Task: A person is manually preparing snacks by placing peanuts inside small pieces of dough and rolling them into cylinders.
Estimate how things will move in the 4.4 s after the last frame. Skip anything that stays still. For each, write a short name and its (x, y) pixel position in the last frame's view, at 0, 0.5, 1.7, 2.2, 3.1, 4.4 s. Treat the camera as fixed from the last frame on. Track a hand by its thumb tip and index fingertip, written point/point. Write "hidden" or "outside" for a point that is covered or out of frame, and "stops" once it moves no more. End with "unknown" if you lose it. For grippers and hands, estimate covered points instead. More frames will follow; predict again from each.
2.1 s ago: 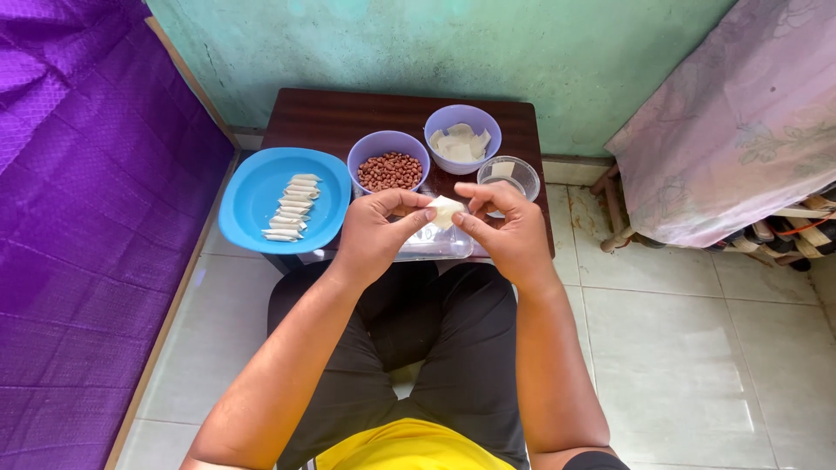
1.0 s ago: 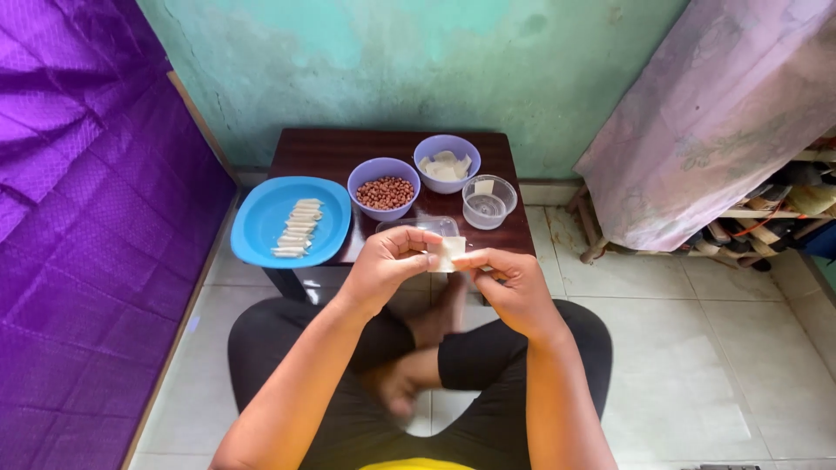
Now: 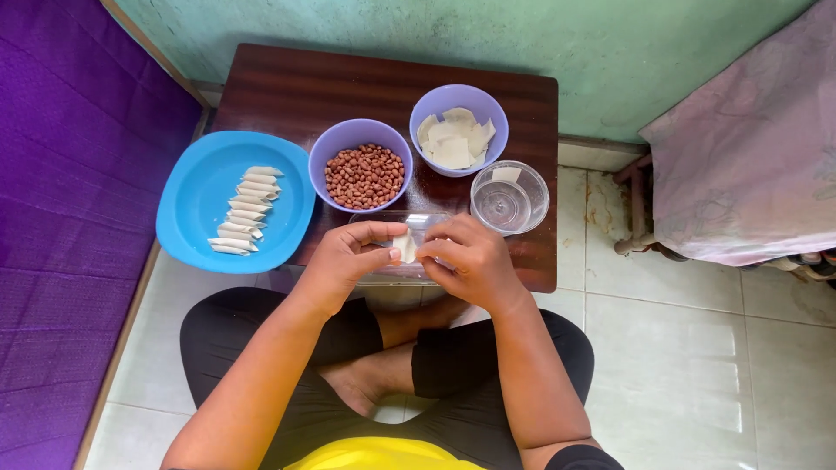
small square dough wrapper: (406, 247) (404, 245) (391, 238) (391, 238) (391, 238) (401, 235)
left hand: (400, 255)/(400, 227) (392, 255)/(395, 228) (351, 187)/(353, 182) (361, 185)/(361, 174) (359, 182)/(361, 176) (391, 254)/(391, 246)
right hand: (422, 249)/(421, 256) (421, 249)/(424, 254) (379, 191)/(375, 180) (374, 178)/(371, 174) (382, 184)/(378, 175) (423, 243)/(421, 242)

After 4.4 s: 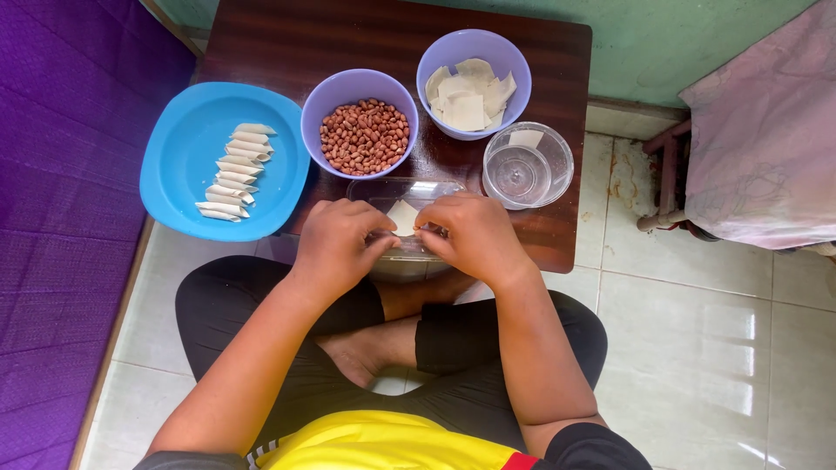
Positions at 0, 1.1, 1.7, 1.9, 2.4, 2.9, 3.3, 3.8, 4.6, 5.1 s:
right hand: (426, 231)/(424, 230) (421, 234)/(418, 235) (417, 236)/(415, 233) (415, 233)/(417, 234) (414, 230)/(418, 231) stops

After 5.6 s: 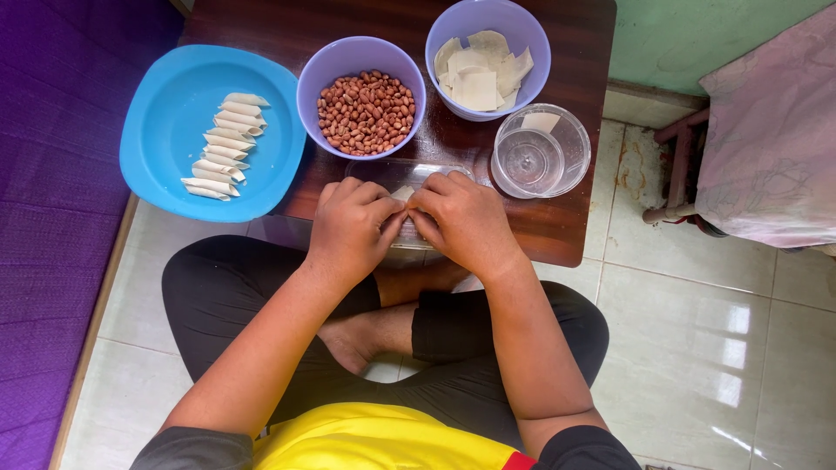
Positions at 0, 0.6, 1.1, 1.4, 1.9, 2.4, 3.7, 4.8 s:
small square dough wrapper: (404, 196) (405, 201) (406, 202) (406, 203) (413, 205) (413, 195) (431, 207) (431, 215)
left hand: (397, 213)/(397, 209) (405, 213)/(398, 216) (401, 214)/(395, 214) (403, 213)/(398, 211) (407, 214)/(402, 213) (404, 200)/(406, 193) (423, 200)/(417, 184) (430, 225)/(429, 208)
right hand: (416, 210)/(419, 211) (418, 216)/(424, 216) (419, 213)/(422, 211) (420, 211)/(423, 209) (425, 212)/(428, 210) (424, 207)/(430, 153) (435, 204)/(451, 158) (430, 220)/(446, 160)

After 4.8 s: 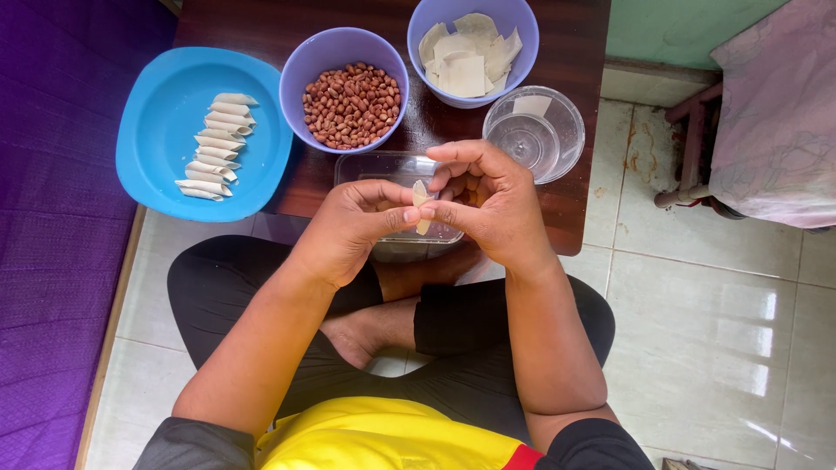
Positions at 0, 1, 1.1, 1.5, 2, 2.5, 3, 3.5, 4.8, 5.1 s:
small square dough wrapper: (421, 206) (417, 204) (418, 206) (419, 213) (432, 210) (452, 212) (472, 213) (472, 161) (475, 151) (484, 156)
left hand: (419, 216)/(420, 200) (415, 211)/(404, 179) (413, 213)/(403, 182) (422, 226)/(408, 192) (441, 239)/(423, 194) (459, 225)/(447, 185) (480, 230)/(468, 185) (477, 176)/(465, 143) (485, 163)/(456, 133) (492, 177)/(462, 138)
right hand: (419, 211)/(433, 150) (420, 210)/(434, 157) (422, 212)/(433, 155) (424, 221)/(434, 161) (438, 219)/(451, 156) (457, 217)/(465, 148) (477, 219)/(482, 150) (566, 164)/(539, 161) (599, 155)/(498, 152) (621, 184)/(503, 171)

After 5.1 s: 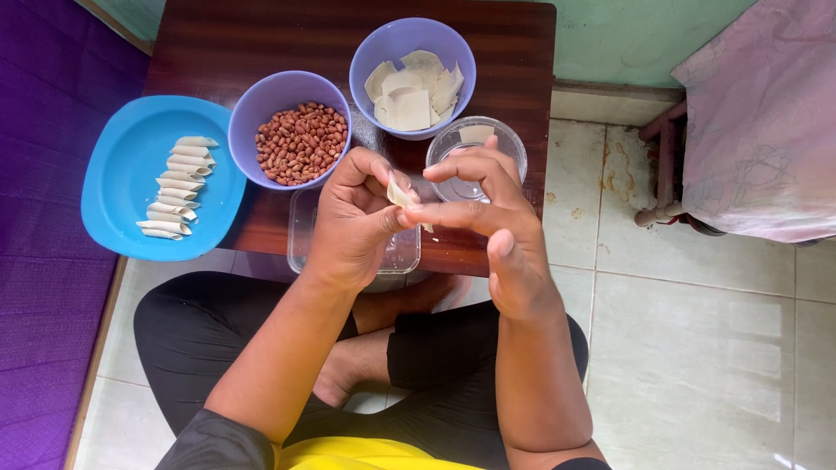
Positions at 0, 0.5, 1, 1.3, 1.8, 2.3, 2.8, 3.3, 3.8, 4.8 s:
small square dough wrapper: (404, 200) (390, 211) (373, 209) (371, 210) (365, 212) (384, 228) (383, 233) (361, 223) (358, 221) (378, 235)
left hand: (411, 220)/(382, 184) (402, 234)/(378, 199) (382, 234)/(363, 198) (379, 229)/(359, 200) (379, 235)/(356, 206) (399, 251)/(373, 222) (403, 258)/(373, 225) (370, 243)/(347, 216) (364, 239)/(340, 215) (393, 252)/(363, 227)
right hand: (498, 235)/(410, 218) (513, 314)/(398, 237) (479, 321)/(378, 225) (457, 290)/(379, 233) (442, 330)/(356, 226) (404, 309)/(369, 245) (472, 346)/(376, 250) (457, 347)/(363, 244) (450, 345)/(359, 244) (461, 336)/(367, 238)

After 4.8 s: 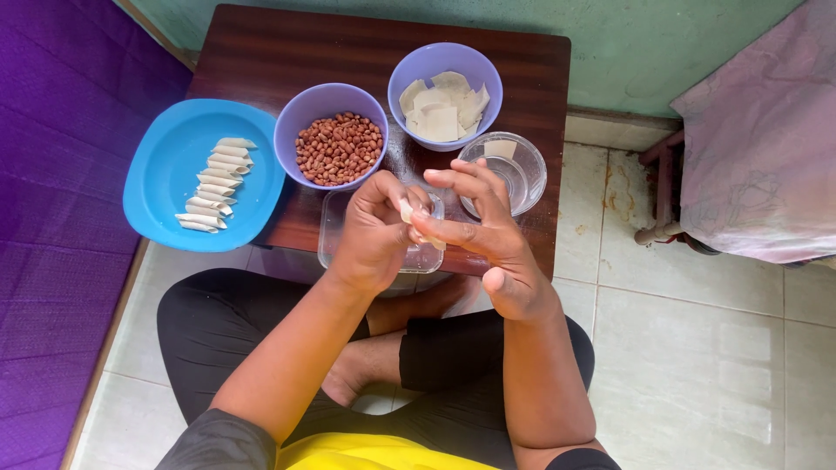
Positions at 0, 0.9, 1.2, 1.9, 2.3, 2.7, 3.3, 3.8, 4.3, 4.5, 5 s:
small square dough wrapper: (414, 219) (414, 217) (422, 208) (416, 194) (419, 193) (428, 204) (427, 207) (424, 210) (425, 212) (432, 214) (433, 215)
left hand: (428, 234)/(400, 213) (416, 221)/(391, 200) (419, 211)/(397, 188) (410, 191)/(395, 168) (414, 192)/(395, 167) (427, 210)/(409, 171) (434, 221)/(420, 192) (439, 228)/(423, 198) (437, 231)/(424, 198) (440, 233)/(429, 195) (445, 231)/(438, 195)
right hand: (501, 297)/(410, 216) (466, 255)/(447, 200) (456, 246)/(447, 203) (439, 220)/(444, 189) (438, 219)/(444, 185) (439, 218)/(454, 191) (436, 222)/(443, 219) (438, 218)/(442, 216) (438, 221)/(447, 224) (437, 224)/(450, 206) (441, 224)/(450, 179)

